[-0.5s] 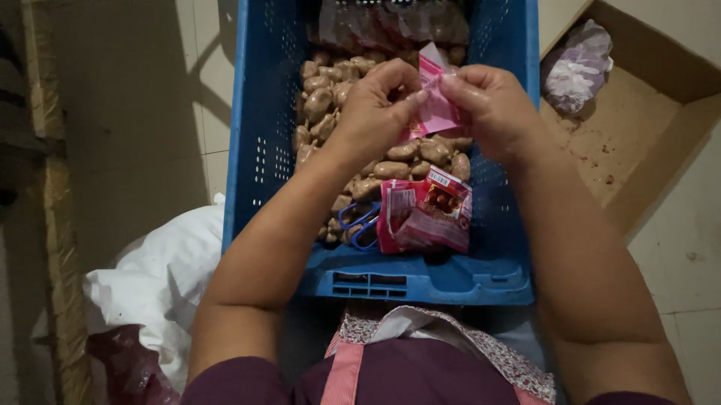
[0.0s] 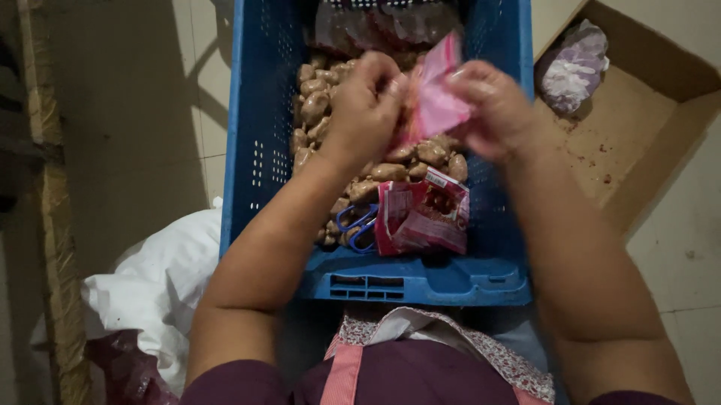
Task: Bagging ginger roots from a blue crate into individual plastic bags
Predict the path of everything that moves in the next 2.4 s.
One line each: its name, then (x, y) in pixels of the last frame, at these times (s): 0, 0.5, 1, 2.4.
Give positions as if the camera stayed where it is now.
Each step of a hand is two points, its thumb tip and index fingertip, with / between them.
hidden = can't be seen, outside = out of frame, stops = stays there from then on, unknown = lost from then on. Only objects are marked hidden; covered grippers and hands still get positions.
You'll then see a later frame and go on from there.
pink and clear plastic bag: (434, 96) (419, 97) (456, 94) (444, 111)
bunch of tan ginger-like pieces: hidden hidden (362, 107) (376, 70)
left hand: (404, 83)/(398, 89) (402, 74)/(391, 75) (369, 110)/(369, 105) (364, 87)/(359, 48)
right hand: (446, 85)/(458, 83) (441, 96)/(464, 85) (480, 82)/(481, 56) (458, 70)/(448, 57)

